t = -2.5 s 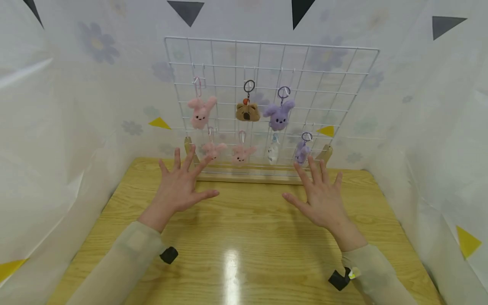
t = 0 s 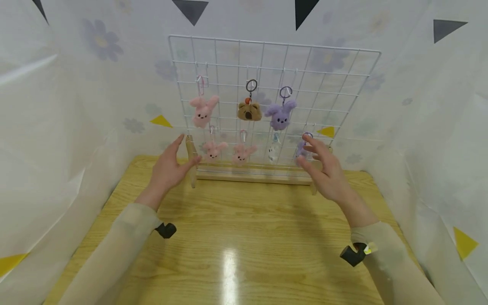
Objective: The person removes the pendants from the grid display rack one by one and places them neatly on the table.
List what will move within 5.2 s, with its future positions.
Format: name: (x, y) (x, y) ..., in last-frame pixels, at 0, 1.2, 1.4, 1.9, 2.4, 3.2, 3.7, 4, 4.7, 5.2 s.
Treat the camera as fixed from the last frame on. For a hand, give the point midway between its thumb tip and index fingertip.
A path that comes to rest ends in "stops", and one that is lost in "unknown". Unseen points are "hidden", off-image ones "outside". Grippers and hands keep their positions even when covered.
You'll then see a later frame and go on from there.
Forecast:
right hand: (303, 147) (306, 124) (307, 122) (306, 115) (302, 110) (294, 104) (292, 98) stops

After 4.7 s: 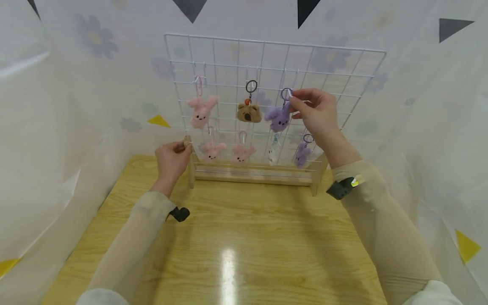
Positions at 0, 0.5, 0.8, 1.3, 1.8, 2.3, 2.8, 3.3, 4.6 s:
purple plush bunny keychain: (280, 119) (279, 120) (279, 119) (280, 121) (283, 123) (284, 126) (292, 136) (298, 153) (298, 182)
right hand: (292, 97) (291, 96) (293, 95) (294, 96) (295, 97) (298, 100) (308, 112) (314, 131) (313, 167)

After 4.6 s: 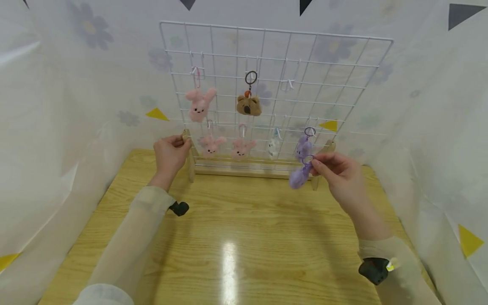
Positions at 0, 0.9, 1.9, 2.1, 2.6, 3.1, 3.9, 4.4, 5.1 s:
purple plush bunny keychain: (299, 177) (302, 193) (303, 202) (302, 204) (301, 208) (301, 209) (296, 209) (294, 209) (292, 205)
right hand: (315, 162) (318, 179) (317, 191) (317, 193) (316, 197) (315, 198) (310, 198) (308, 198) (307, 191)

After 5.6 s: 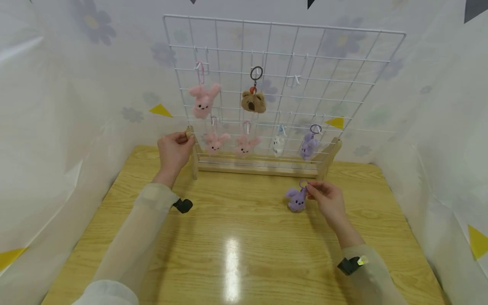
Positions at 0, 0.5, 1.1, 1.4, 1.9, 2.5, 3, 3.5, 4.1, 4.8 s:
right hand: (309, 185) (308, 182) (304, 180) (302, 180) (300, 177) (299, 177) (299, 177) (294, 172) (285, 164) (272, 134)

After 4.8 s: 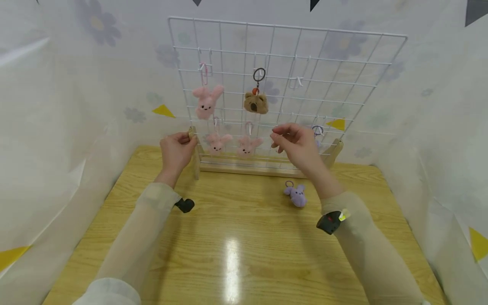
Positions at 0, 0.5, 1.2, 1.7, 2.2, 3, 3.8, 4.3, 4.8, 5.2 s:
brown plush capybara keychain: (256, 103) (256, 103) (256, 103) (256, 103) (253, 103) (253, 104) (254, 102) (255, 104) (256, 111) (258, 121)
right hand: (274, 135) (276, 126) (270, 101) (263, 90) (262, 85) (262, 81) (265, 78) (267, 79) (268, 85) (270, 94)

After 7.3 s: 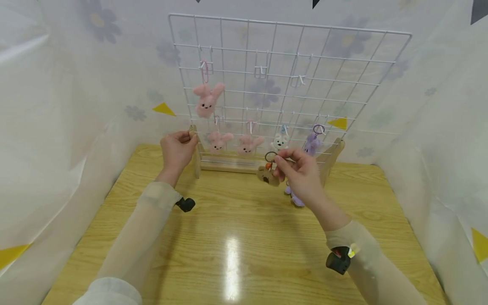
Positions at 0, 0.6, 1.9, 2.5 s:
brown plush capybara keychain: (267, 175) (267, 184) (266, 199) (269, 200)
right hand: (277, 159) (276, 171) (273, 187) (276, 185)

